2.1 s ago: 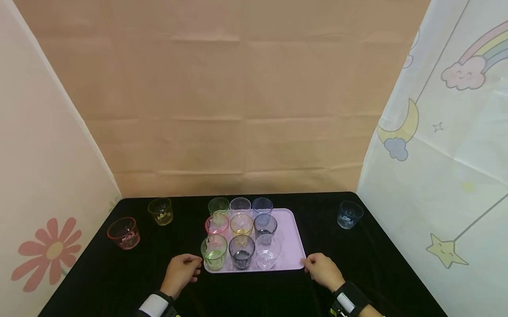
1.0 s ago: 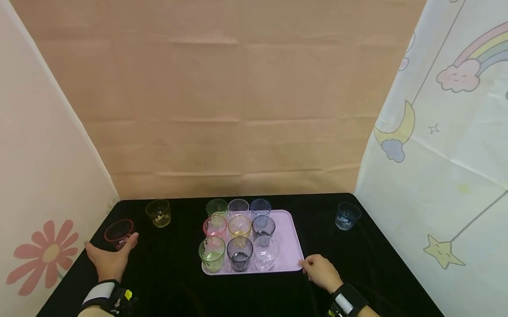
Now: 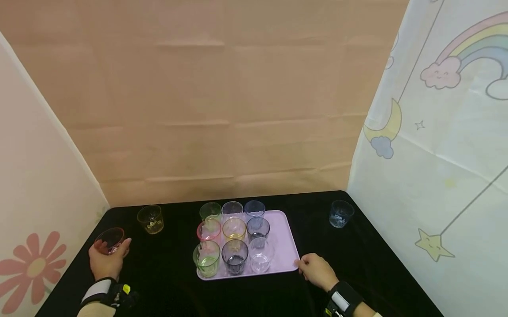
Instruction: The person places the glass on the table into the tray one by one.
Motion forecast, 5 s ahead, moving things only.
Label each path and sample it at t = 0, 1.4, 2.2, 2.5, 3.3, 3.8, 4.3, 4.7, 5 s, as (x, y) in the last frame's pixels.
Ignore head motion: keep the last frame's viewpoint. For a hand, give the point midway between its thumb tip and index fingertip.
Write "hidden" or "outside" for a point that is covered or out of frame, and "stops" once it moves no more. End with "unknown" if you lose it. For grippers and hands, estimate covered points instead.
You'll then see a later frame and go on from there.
red-pink glass: (111, 242) (153, 255) (198, 288) (229, 294) (255, 302) (252, 302) (252, 302) (256, 300) (262, 299)
left hand: (112, 242) (159, 253) (207, 290) (236, 297) (255, 298) (243, 296) (242, 297) (216, 296) (194, 280)
right hand: (303, 272) (304, 272) (302, 264) (283, 275) (272, 279) (265, 290) (259, 302) (263, 301) (270, 300)

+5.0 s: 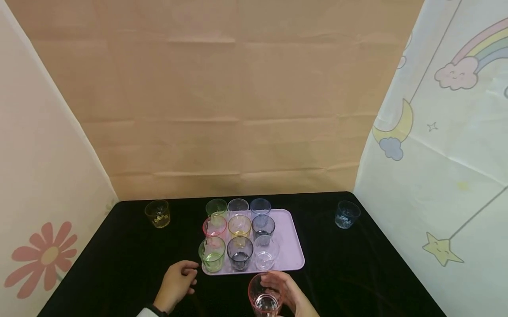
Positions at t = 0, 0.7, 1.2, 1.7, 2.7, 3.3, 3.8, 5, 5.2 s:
red-pink glass: (266, 295) (293, 277) (303, 241) (296, 223) (284, 211) stops
right hand: (274, 297) (296, 278) (307, 245) (301, 226) (291, 215) (289, 214) (289, 214) (292, 209) (294, 210)

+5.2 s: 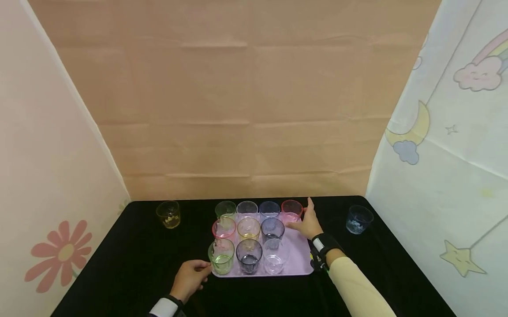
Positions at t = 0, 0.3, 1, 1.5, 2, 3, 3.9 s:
left hand: (214, 272) (213, 273) (213, 272) (213, 272) (213, 272) (192, 254) (157, 221)
right hand: (304, 213) (309, 218) (317, 252) (318, 274) (317, 279) stops

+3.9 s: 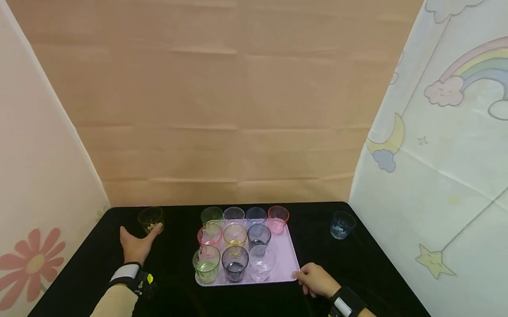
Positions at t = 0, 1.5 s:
left hand: (139, 228) (152, 220)

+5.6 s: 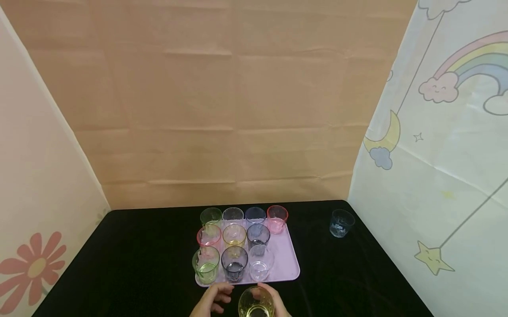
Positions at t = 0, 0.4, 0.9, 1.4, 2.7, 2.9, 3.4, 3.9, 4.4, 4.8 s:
yellow glass: (256, 306) (272, 296) (297, 278) (301, 257) (283, 237) stops
left hand: (238, 302) (200, 291) (191, 279) (198, 283) stops
right hand: (264, 306) (279, 297) (299, 282) (304, 262) (286, 244) (285, 242) (285, 241) (297, 244) (321, 254) (350, 246)

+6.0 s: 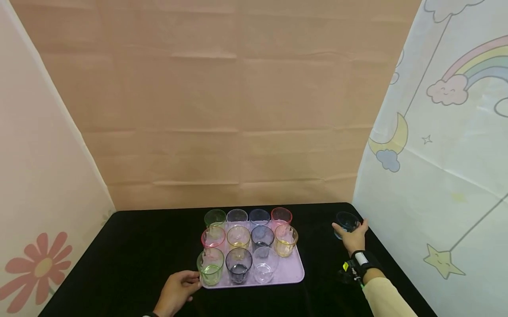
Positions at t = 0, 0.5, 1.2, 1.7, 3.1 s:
blue glass: (346, 225) (347, 226) (329, 236) (309, 254) (292, 260)
right hand: (358, 223) (355, 224) (335, 236) (311, 256) (294, 265)

